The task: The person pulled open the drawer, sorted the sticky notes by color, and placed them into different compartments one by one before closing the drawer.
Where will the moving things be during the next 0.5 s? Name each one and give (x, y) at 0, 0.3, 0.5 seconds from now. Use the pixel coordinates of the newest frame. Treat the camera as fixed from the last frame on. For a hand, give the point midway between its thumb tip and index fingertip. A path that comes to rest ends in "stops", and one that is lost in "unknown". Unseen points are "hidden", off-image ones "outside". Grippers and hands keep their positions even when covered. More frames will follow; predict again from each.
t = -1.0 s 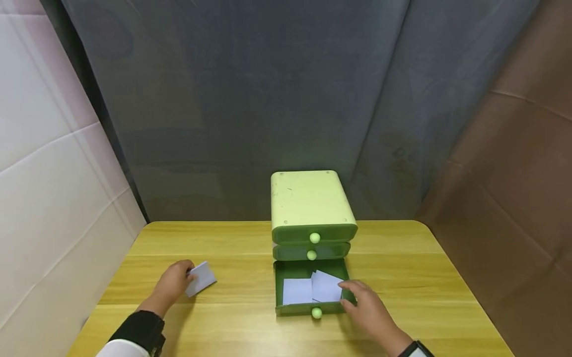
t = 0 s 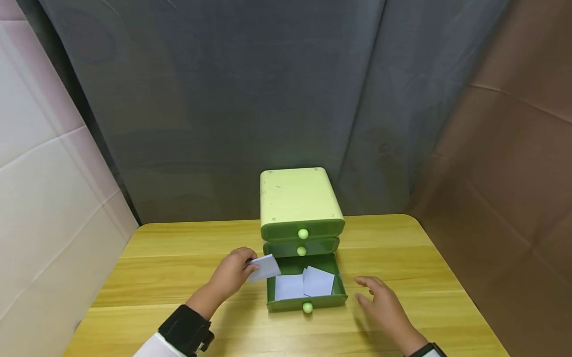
pale blue sticky note pad: (263, 268) (284, 270) (291, 276)
left hand: (264, 267) (284, 269) (293, 273)

